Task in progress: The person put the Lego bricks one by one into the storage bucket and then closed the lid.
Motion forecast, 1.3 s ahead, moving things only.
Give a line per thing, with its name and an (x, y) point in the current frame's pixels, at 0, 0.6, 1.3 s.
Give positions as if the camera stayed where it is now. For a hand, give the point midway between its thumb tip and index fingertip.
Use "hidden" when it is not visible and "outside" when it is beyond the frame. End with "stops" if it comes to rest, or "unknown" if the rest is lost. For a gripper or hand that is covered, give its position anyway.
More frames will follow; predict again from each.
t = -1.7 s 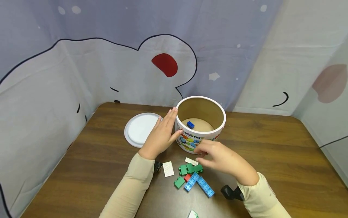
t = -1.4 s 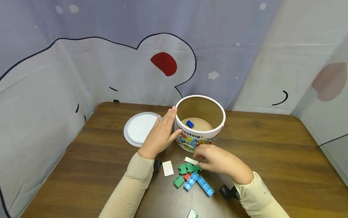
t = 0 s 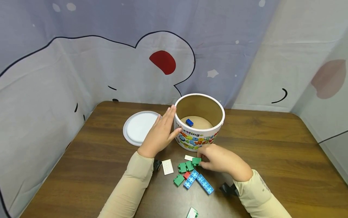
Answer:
green brick: (197, 161) (195, 153) (200, 127)
right hand: (199, 161) (197, 152) (202, 128)

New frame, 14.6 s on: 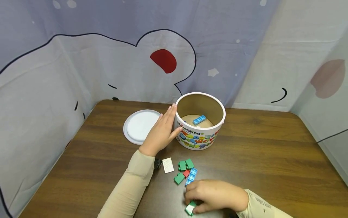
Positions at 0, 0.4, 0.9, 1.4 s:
green brick with white side: (191, 208) (190, 197) (193, 164) (198, 132)
right hand: (189, 206) (187, 195) (190, 165) (196, 133)

